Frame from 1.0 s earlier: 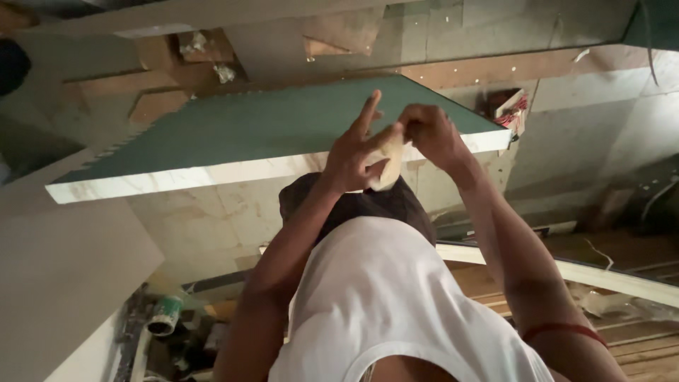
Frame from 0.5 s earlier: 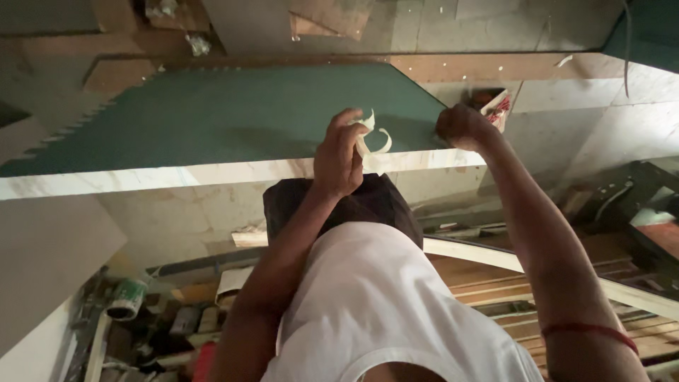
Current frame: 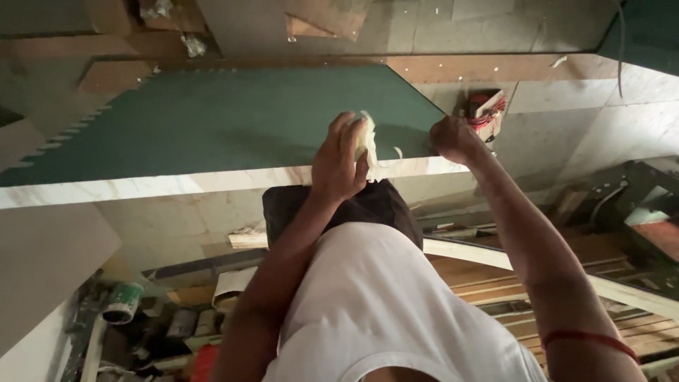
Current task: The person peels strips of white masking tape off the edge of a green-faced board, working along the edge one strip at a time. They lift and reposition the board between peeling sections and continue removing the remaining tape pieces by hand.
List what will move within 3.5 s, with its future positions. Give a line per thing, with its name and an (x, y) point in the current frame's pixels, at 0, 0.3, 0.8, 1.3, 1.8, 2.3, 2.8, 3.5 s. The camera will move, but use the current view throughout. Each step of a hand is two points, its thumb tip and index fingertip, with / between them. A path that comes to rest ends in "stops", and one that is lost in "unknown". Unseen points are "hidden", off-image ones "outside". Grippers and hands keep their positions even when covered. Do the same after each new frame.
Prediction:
small strip of masking tape: hidden hidden hidden (437, 149) (422, 123) hidden hidden (435, 145)
left hand: (365, 153)/(358, 120) (370, 147)/(361, 115) (371, 148)/(364, 117) (362, 144)/(363, 113) (350, 145)/(360, 113) (354, 142)/(358, 110) stops
right hand: (437, 136)/(442, 138) (437, 132)/(439, 135) (434, 144)/(434, 143) (456, 210)/(455, 206) (441, 133)/(424, 113) (435, 135)/(418, 122) (439, 141)/(421, 130) (459, 145)/(447, 142)

